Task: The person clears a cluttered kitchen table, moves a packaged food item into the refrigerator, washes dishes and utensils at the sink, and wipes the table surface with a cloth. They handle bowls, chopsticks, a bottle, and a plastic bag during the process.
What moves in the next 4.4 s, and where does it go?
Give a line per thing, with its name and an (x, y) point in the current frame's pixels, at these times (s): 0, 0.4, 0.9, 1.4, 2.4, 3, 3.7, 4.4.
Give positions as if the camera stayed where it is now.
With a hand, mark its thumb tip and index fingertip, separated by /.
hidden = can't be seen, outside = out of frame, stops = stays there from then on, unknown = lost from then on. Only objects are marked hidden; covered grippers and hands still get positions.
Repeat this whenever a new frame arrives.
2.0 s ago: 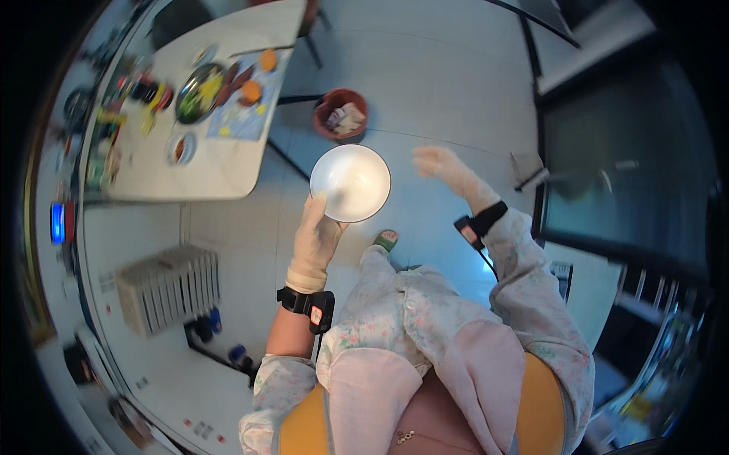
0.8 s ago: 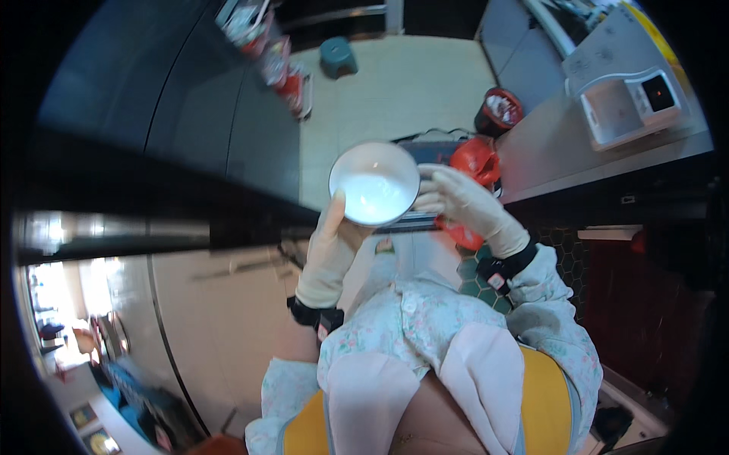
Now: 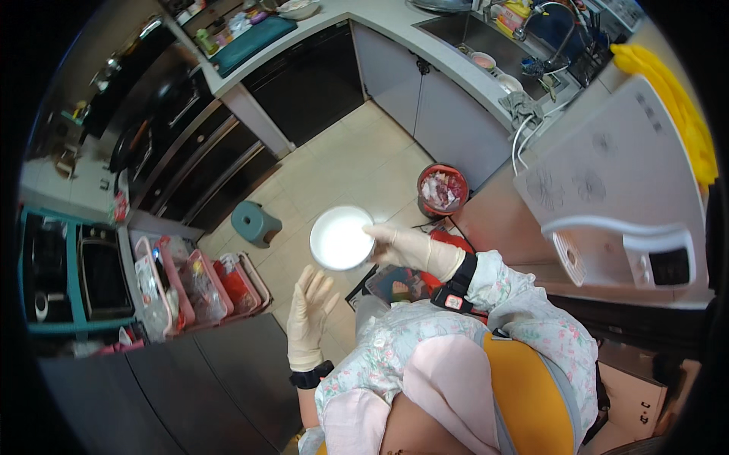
empty white bowl: (343, 238) (439, 56) (494, 67) (487, 74) (484, 60) stops
gray dishcloth: (521, 109) (521, 109) (521, 109) (521, 109) (521, 109) (513, 110) (493, 62) (505, 64)
left hand: (294, 292)/(313, 272) (275, 160)/(289, 165) (309, 72)/(317, 80) (340, 42)/(344, 52) (428, 81)/(434, 86) (507, 104)/(502, 95) (488, 53)/(498, 57) (503, 53)/(515, 61)
right hand: (365, 227)/(353, 235) (450, 50)/(445, 56) (497, 66)/(493, 70) (490, 77)/(488, 82) (398, 224)/(394, 228) (405, 276)/(403, 277) (553, 77)/(561, 80) (563, 78)/(567, 83)

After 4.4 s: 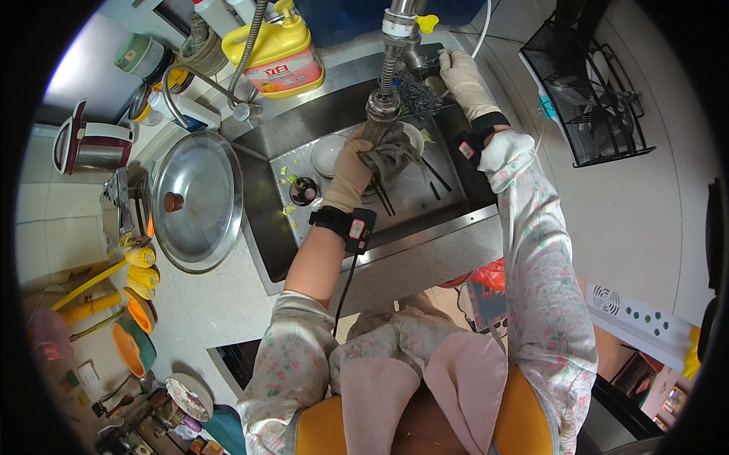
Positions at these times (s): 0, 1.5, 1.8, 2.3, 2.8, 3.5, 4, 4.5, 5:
gray dishcloth: (390, 151) (373, 152) (374, 149) (381, 163) (379, 145) (372, 154) (384, 147) (376, 152) (383, 156)
left hand: (367, 142)/(380, 121) (344, 120)/(354, 117) (368, 131)/(380, 129) (370, 155)/(368, 135) (352, 153)/(353, 146) (380, 157)/(376, 144) (364, 135)/(363, 128) (383, 146)/(385, 134) (383, 167)/(376, 142)
right hand: (440, 54)/(444, 51) (392, 125)/(393, 121) (368, 138)/(377, 125) (380, 134)/(385, 126) (392, 122)/(383, 125) (376, 136)/(383, 128) (388, 133)/(380, 129) (368, 140)/(374, 129) (373, 127)/(380, 130)

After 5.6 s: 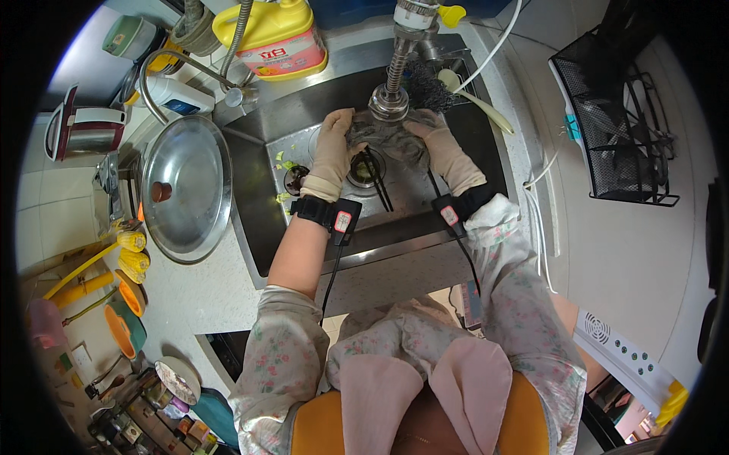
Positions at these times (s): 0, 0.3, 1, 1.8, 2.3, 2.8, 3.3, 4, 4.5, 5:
gray dishcloth: (385, 136) (386, 158) (351, 137) (379, 148) (385, 148) (369, 130) (377, 146) (384, 138) (387, 143) (381, 152)
left hand: (347, 114)/(357, 112) (385, 150)/(390, 134) (333, 146)/(334, 133) (370, 159)/(370, 137) (380, 149)/(386, 140) (374, 166)/(379, 160) (393, 169)/(385, 167) (373, 158)/(377, 152) (388, 163)/(377, 147) (394, 145)/(397, 139)
right hand: (400, 129)/(401, 117) (374, 126)/(385, 120) (383, 137)/(379, 116) (391, 116)/(399, 109) (400, 169)/(400, 136) (397, 162)/(387, 117) (384, 146)/(366, 124) (388, 140)/(374, 114) (391, 148)/(378, 134) (445, 51)/(446, 47)

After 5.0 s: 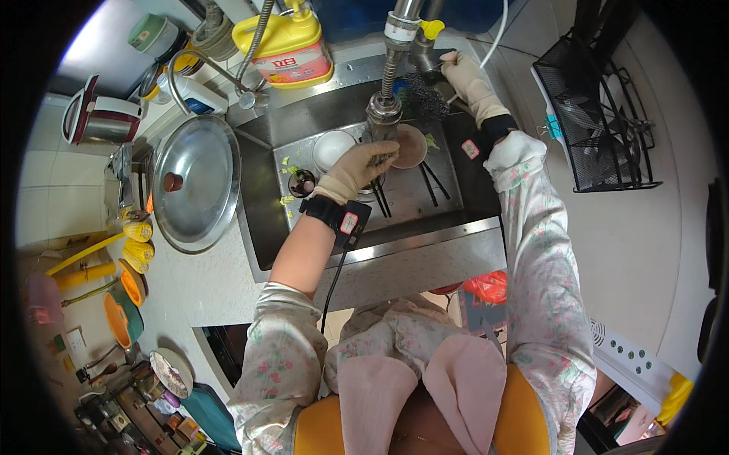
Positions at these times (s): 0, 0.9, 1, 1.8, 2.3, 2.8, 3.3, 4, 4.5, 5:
gray dishcloth: (379, 157) hidden hidden hidden (384, 215) (364, 182) (317, 196) (571, 392) (632, 377) (663, 343)
left hand: (391, 151)/(395, 146) (390, 188)/(383, 181) (388, 189)/(380, 182) (382, 182)/(380, 174) (377, 203)/(372, 199) (361, 195)/(364, 169) (325, 182)/(318, 160) (556, 395)/(566, 381) (623, 380)/(631, 370) (662, 336)/(661, 331)
right hand: (442, 65)/(443, 61) (385, 178)/(385, 170) (385, 181)/(386, 172) (373, 200)/(382, 189) (366, 225)/(373, 217) (385, 224)/(390, 191) (395, 226)/(411, 195) (562, 396)/(573, 379) (627, 374)/(632, 368) (660, 343)/(660, 340)

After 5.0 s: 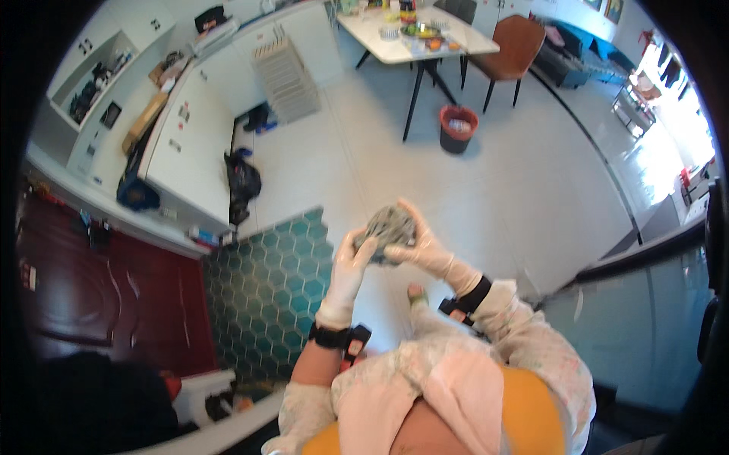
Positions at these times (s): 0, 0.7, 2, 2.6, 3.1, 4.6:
gray dishcloth: (387, 233) (327, 86) (367, 30) (375, 33) (383, 25) (383, 25)
soy sauce bottle with red cap: (408, 10) (408, 10) (408, 10) (408, 10) (408, 10) (390, 8)
bowl of dark chili sauce: (390, 32) (390, 32) (390, 32) (390, 32) (389, 32) (394, 50)
left hand: (373, 239)/(369, 228) (310, 71)/(309, 71) (367, 13)/(370, 8) (378, 29)/(385, 24) (398, 12)/(402, 12) (381, 9)/(386, 13)
right hand: (389, 251)/(397, 205) (326, 70)/(330, 69) (370, 25)/(381, 20) (373, 26)/(382, 24) (395, 21)/(398, 25) (387, 38)/(396, 47)

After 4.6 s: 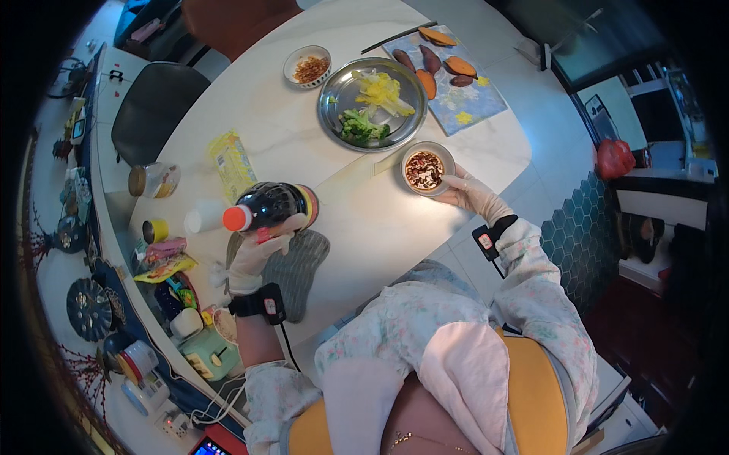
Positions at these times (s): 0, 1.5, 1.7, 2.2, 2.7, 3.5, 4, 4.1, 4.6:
soy sauce bottle with red cap: (273, 209) (238, 238) (238, 248) (235, 283) (299, 287) (656, 169) (661, 119) (662, 113) (674, 99)
bowl of dark chili sauce: (426, 168) (297, 244) (294, 261) (298, 284) (366, 269) (631, 173) (657, 141) (659, 135) (671, 114)
small bowl of chili flakes: (308, 67) (308, 67) (313, 69) (311, 76) (459, 197) (620, 230) (654, 183) (659, 175) (672, 151)
left hand: (286, 241)/(292, 221) (252, 254)/(271, 230) (246, 271)/(263, 249) (249, 300)/(266, 273) (318, 301)/(333, 261) (645, 170)/(633, 161) (664, 127)/(659, 132) (664, 122)/(661, 125) (675, 106)/(673, 111)
right hand: (446, 176)/(436, 161) (335, 59)/(339, 60) (331, 59)/(334, 62) (334, 70)/(329, 76) (481, 194)/(471, 193) (621, 243)/(616, 236) (655, 194)/(650, 191) (660, 186)/(655, 183) (672, 160)/(669, 158)

